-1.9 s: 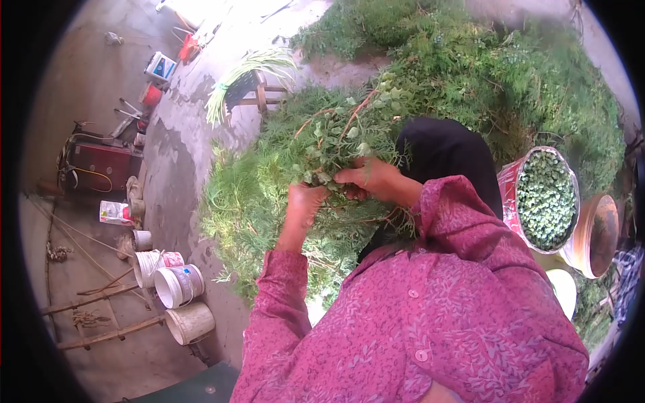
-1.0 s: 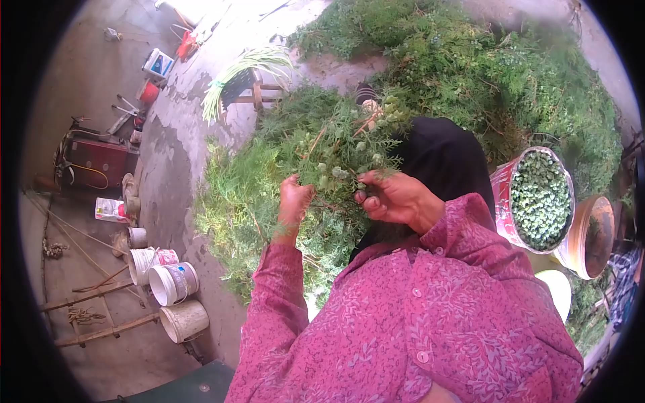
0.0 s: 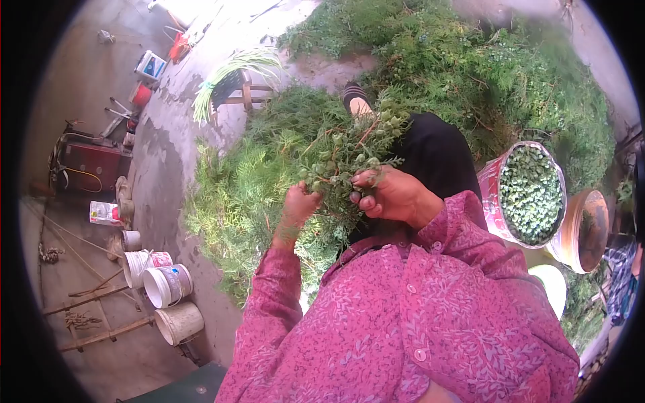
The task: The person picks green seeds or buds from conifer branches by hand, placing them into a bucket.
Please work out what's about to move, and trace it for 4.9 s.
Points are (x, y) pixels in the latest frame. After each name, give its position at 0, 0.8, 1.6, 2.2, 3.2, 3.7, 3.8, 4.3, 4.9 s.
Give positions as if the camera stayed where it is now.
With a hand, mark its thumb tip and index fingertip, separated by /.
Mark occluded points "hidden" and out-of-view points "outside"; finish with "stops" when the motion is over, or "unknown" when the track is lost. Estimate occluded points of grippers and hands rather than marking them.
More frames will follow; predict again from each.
conifer branch with green cones: (343, 156) (358, 155) (382, 155) (368, 152) (381, 158) (362, 159) stops
handful of green cones: (361, 189) (382, 184) (425, 187) (426, 183) (430, 187) (423, 184) (412, 192) (396, 183) (385, 188)
left hand: (322, 192)/(317, 190) (358, 173)/(359, 160) (370, 167)/(369, 149) (366, 168)/(367, 152) (378, 181)/(379, 164) (362, 178)/(364, 157) (358, 179)/(362, 157) (358, 183)/(362, 159) (364, 179)/(363, 157)
right hand: (356, 177)/(354, 183) (381, 171)/(373, 175) (407, 190)/(401, 191) (404, 192)/(402, 182) (411, 192)/(414, 191) (430, 181)/(418, 174) (416, 192)/(406, 185) (377, 188)/(381, 173) (389, 190)/(377, 181)

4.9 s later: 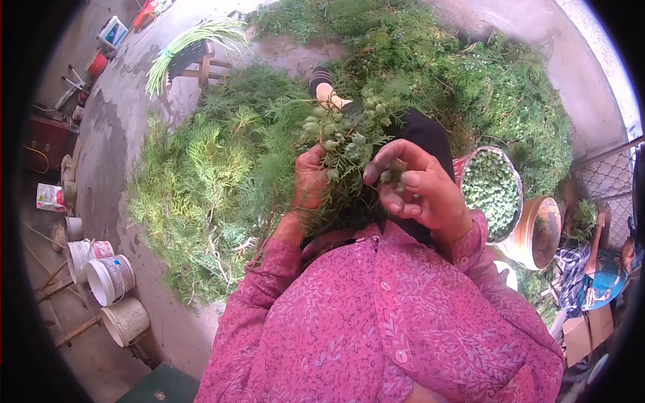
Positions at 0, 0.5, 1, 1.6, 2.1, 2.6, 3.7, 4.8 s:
conifer branch with green cones: (341, 141) (340, 142) (341, 146) (344, 165) (363, 155) (361, 159) (343, 190) (338, 185)
small conifer sprig: hidden hidden hidden (436, 188) (495, 175) (473, 145) hidden hidden
handful of green cones: hidden hidden hidden hidden hidden hidden (321, 150) (327, 129)
left hand: (347, 165)/(346, 141) (348, 170)/(349, 151) (346, 172)/(347, 158) (318, 159)/(331, 154) (328, 166)/(334, 158) (337, 168)/(338, 158) (318, 162)/(327, 155) (312, 167)/(318, 157)
right hand: (398, 178)/(383, 167) (343, 192)/(341, 170) (353, 181)/(352, 168) (439, 166)/(425, 160) (496, 170)/(495, 169) (493, 135)/(484, 132) (333, 155)/(328, 144) (346, 127)/(342, 118)

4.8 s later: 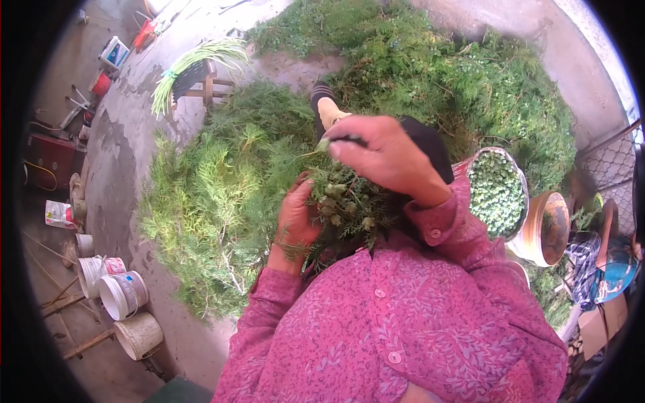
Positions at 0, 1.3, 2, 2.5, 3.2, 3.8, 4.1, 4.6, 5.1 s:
conifer branch with green cones: (341, 196) (327, 195) (318, 193) (327, 180) (327, 179) (327, 184) (329, 183) (338, 187) (337, 185)
handful of green cones: (324, 145) hidden hidden (339, 194) (367, 191) (337, 186) (347, 189) (355, 179) (365, 167)
left hand: (315, 181)/(321, 171) (292, 179)/(328, 171) (298, 194)/(304, 173) (331, 200)/(335, 191) (318, 190)/(325, 183) (330, 203)/(337, 201) (334, 204)/(341, 202) (334, 201)/(342, 199) (331, 199)/(339, 196)
right hand: (341, 143)/(338, 134) (341, 204)/(328, 176) (328, 195)/(317, 167) (335, 205)/(334, 190) (366, 182)/(355, 190) (334, 198)/(330, 188) (340, 201)/(342, 194) (349, 176)/(341, 174) (363, 163)/(354, 170)

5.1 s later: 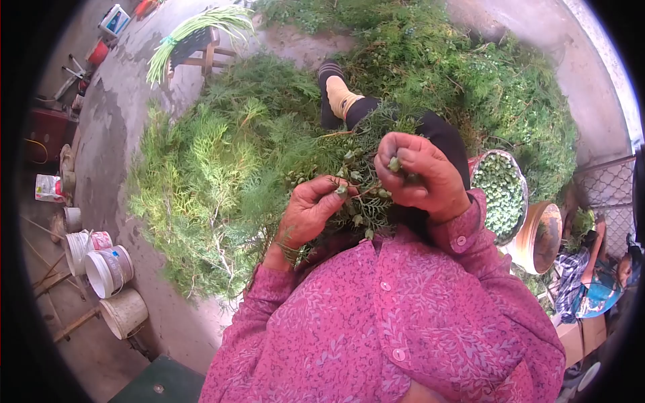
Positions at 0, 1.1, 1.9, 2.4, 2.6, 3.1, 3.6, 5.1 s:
conifer branch with green cones: (353, 176) (362, 173) (338, 176) (340, 187) (337, 181) (343, 164) (347, 161) (364, 169)
left hand: (345, 192)/(354, 189) (320, 168)/(333, 165) (321, 170)/(334, 164) (327, 171)/(343, 163) (323, 163)/(342, 154) (317, 159)/(345, 151) (320, 158)/(347, 148) (328, 169)/(321, 145)
right hand: (396, 160)/(383, 166) (502, 159)/(503, 153) (341, 187)/(350, 172) (390, 152)/(370, 146) (341, 198)/(340, 175) (347, 200)/(347, 186) (341, 199)/(347, 183) (511, 177)/(516, 173)

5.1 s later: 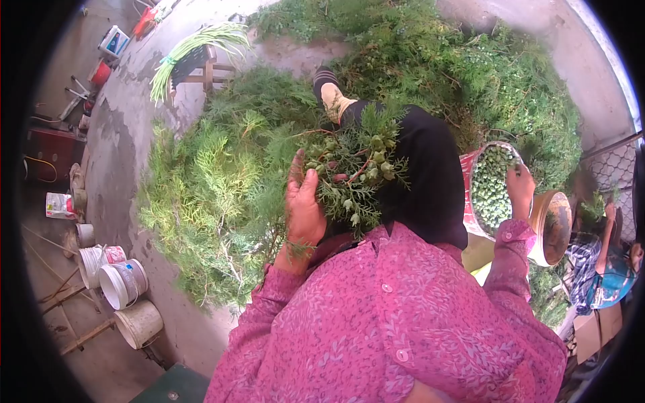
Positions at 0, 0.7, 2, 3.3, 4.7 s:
conifer branch with green cones: (351, 169) (332, 186) (335, 193) (327, 187) (334, 200)
left hand: (315, 172)/(309, 150) (312, 181)/(296, 155) (312, 176)/(308, 149) (295, 177)/(291, 161) (313, 189)/(312, 179)
right hand: (510, 167)/(515, 163) (331, 173)/(318, 159) (345, 172)/(340, 167) (338, 144)/(328, 148) (321, 166)/(320, 176)

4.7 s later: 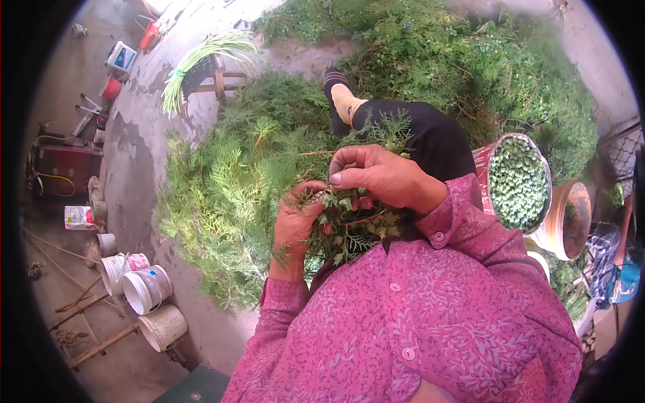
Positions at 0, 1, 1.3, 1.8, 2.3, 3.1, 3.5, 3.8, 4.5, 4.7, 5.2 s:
conifer branch with green cones: (348, 207) (341, 222) (332, 215) (343, 208) (342, 189) (363, 177) (346, 187) (336, 199) (327, 158) (330, 159) (343, 161)
handful of green cones: hidden (375, 199) (356, 198) (344, 184) (433, 180) hidden hidden hidden hidden hidden hidden
left hand: (326, 197)/(326, 186) (315, 211)/(319, 202) (309, 203)/(309, 191) (328, 192)/(330, 187) (292, 174)/(296, 173) (325, 162)/(327, 162) (321, 167)/(323, 163) (301, 164)/(305, 163) (281, 157)/(291, 153) (288, 161)/(297, 154) (309, 166)/(320, 161)
right hand: (331, 175)/(332, 184) (373, 185)/(366, 190) (356, 179)/(348, 184) (330, 202)/(327, 189) (437, 187)/(424, 176) (430, 155)/(434, 136) (339, 189)/(337, 174) (330, 181)/(325, 175) (325, 197)/(322, 175) (324, 198)/(324, 173) (332, 194)/(335, 199)

